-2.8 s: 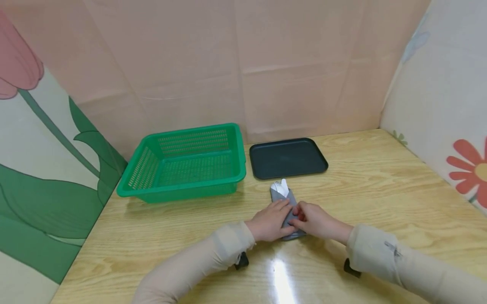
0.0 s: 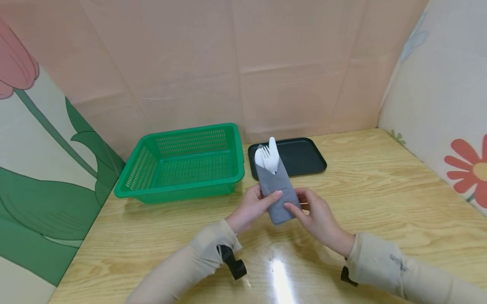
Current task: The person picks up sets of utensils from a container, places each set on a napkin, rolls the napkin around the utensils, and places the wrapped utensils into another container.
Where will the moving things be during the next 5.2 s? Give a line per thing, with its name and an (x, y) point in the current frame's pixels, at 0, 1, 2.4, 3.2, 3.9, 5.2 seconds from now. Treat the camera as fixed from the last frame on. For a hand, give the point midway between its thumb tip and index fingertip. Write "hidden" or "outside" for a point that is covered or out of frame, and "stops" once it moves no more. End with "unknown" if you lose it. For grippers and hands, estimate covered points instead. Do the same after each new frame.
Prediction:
gray napkin bundle with white utensils: (275, 183) (280, 178) (279, 179) (273, 175) (270, 172) (266, 168)
left hand: (290, 188) (293, 197) (293, 199) (288, 194) (286, 190) (283, 186)

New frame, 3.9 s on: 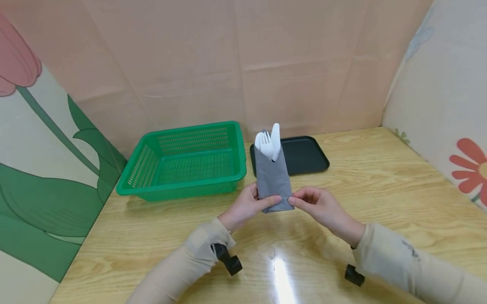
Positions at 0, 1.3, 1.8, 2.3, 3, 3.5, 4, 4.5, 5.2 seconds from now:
gray napkin bundle with white utensils: (272, 171) (268, 166) (273, 171) (274, 171) (274, 171) (276, 169) (276, 168) (270, 165) (248, 147)
left hand: (288, 190) (285, 185) (289, 187) (290, 188) (290, 188) (288, 186) (287, 184) (282, 180) (261, 162)
right hand: (298, 200) (297, 204) (294, 190) (293, 190) (292, 188) (293, 186) (293, 187) (288, 184) (278, 176)

